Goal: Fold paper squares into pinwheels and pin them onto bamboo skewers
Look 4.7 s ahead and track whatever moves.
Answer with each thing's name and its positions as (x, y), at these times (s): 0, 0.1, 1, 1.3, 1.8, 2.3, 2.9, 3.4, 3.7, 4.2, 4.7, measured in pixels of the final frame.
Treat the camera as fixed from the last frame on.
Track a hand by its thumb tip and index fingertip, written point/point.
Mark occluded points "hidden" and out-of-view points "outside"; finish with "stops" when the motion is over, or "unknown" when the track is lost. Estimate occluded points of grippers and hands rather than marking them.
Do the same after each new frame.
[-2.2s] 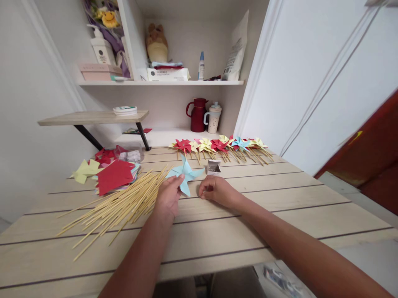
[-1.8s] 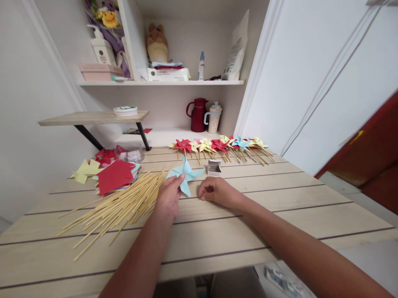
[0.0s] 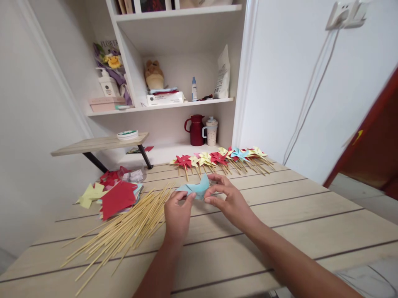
light blue paper pinwheel: (198, 189) (199, 188) (201, 188) (201, 189) (201, 187) (201, 187) (200, 187) (207, 187) (207, 190) stops
left hand: (194, 194)/(193, 198) (195, 194)/(195, 197) (199, 196)/(200, 197) (199, 196)/(202, 196) (198, 195)/(199, 196) (198, 193)/(198, 194) (199, 193)/(198, 190) (199, 195)/(200, 198) (199, 195)/(201, 199) (199, 197)/(204, 198) (199, 195)/(199, 195)
right hand: (204, 198)/(205, 201) (203, 200)/(204, 202) (205, 196)/(207, 200) (205, 196)/(207, 200) (205, 195)/(206, 200) (205, 195)/(209, 197) (203, 194)/(204, 181) (203, 195)/(204, 194) stops

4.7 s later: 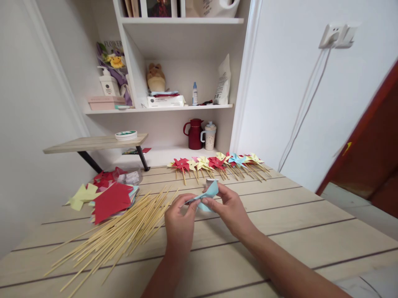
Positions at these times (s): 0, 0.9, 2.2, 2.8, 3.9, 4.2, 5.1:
light blue paper pinwheel: (206, 196) (209, 212) (203, 209) (206, 207) (211, 204) (213, 207) (213, 212)
left hand: (197, 199)/(198, 200) (198, 211)/(207, 209) (190, 206)/(200, 204) (192, 204)/(201, 204) (199, 202)/(203, 205) (197, 206)/(204, 207) (203, 209)/(209, 209)
right hand: (203, 199)/(205, 198) (209, 204)/(207, 204) (212, 202)/(208, 206) (210, 201)/(206, 203) (210, 199)/(209, 201) (212, 201)/(209, 205) (213, 204)/(210, 207)

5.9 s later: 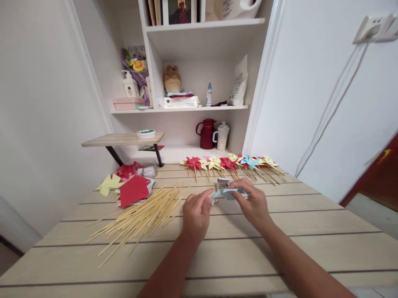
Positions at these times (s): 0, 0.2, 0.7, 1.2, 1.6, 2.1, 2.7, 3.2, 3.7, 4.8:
light blue paper pinwheel: (224, 194) (231, 187) (229, 192) (231, 190) (232, 190) (231, 191) (230, 192) (229, 192) (230, 189) (232, 187)
bamboo skewer: hidden hidden hidden (177, 204) (182, 216) (181, 217) (181, 218) (180, 218) (231, 295) hidden
left hand: (207, 198)/(211, 190) (174, 186)/(180, 182) (183, 201)/(185, 205) (176, 213)/(176, 216) (179, 218)/(181, 220) (178, 220)/(179, 222) (175, 218)/(176, 223) (177, 212)/(176, 216) (180, 204)/(180, 206) (183, 214)/(183, 216)

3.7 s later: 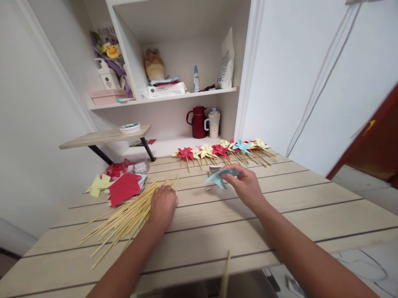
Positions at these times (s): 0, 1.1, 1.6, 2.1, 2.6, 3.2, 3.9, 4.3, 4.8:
light blue paper pinwheel: (220, 177) (220, 175) (220, 175) (215, 171) (215, 169) (213, 195) stops
bamboo skewer: hidden (174, 205) (184, 208) (193, 198) (202, 196) (183, 190) (200, 195) stops
left hand: (173, 196)/(173, 198) (176, 206)/(176, 209) (180, 207)/(181, 214) (188, 200)/(192, 206) (200, 200)/(204, 201) (187, 187)/(191, 190) (198, 200)/(205, 199) (196, 199)/(204, 198) (194, 203)/(205, 197)
right hand: (222, 174)/(221, 172) (223, 173)/(223, 172) (220, 174)/(220, 174) (215, 175)/(216, 176) (215, 173)/(218, 174) (216, 188)/(213, 192) stops

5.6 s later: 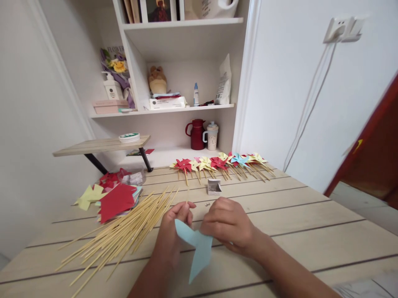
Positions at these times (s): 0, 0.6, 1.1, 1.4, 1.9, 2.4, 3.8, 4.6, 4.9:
light blue paper pinwheel: (199, 244) (209, 219) (210, 221) (210, 220) (210, 220) (210, 218) (213, 219) (215, 222) (217, 224)
bamboo skewer: (186, 204) (181, 200) (203, 208) (203, 210) (203, 210) (202, 210) (203, 214) stops
left hand: (192, 204)/(196, 209) (183, 201)/(187, 202) (193, 224)/(205, 213) (193, 228)/(205, 217) (192, 223)/(205, 216) (190, 225)/(203, 214) (190, 224)/(199, 215) stops
right hand: (214, 228)/(202, 233) (218, 210)/(210, 213) (220, 211)/(211, 213) (219, 211)/(211, 213) (219, 210)/(212, 212) (219, 209)/(212, 212) (219, 208)/(214, 213) (221, 211)/(213, 205) (223, 212)/(213, 212)

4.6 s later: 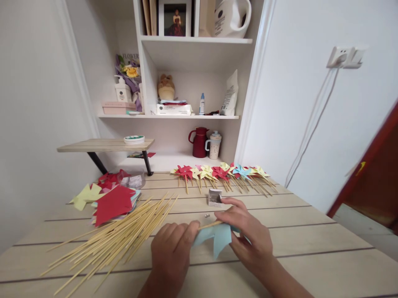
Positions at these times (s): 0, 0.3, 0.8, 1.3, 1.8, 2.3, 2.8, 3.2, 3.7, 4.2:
light blue paper pinwheel: (218, 235) (220, 238) (205, 207) (189, 202) (179, 195) (182, 197) (185, 197) stops
bamboo skewer: (203, 228) (203, 228) (194, 220) (184, 235) (182, 229) (186, 230) (186, 230) (187, 230) (190, 226) (190, 227)
small metal pin: hidden hidden (205, 206) (189, 202) (179, 195) (182, 197) (185, 197) stops
left hand: (191, 233)/(198, 224) (192, 233)/(199, 224) (192, 222)/(200, 219) (193, 217)/(195, 219) (186, 212)/(186, 208) (191, 215)/(190, 213) (192, 217)/(192, 214) (193, 217)/(193, 214) (185, 209)/(186, 217) (187, 214)/(186, 223)
right hand: (225, 224)/(218, 216) (226, 225)/(217, 224) (216, 210)/(219, 190) (222, 196)/(222, 202) (186, 231)/(185, 233) (185, 235)/(192, 244) (183, 237)/(189, 244) (184, 236)/(190, 243) (188, 230)/(195, 239) (188, 233)/(193, 241)

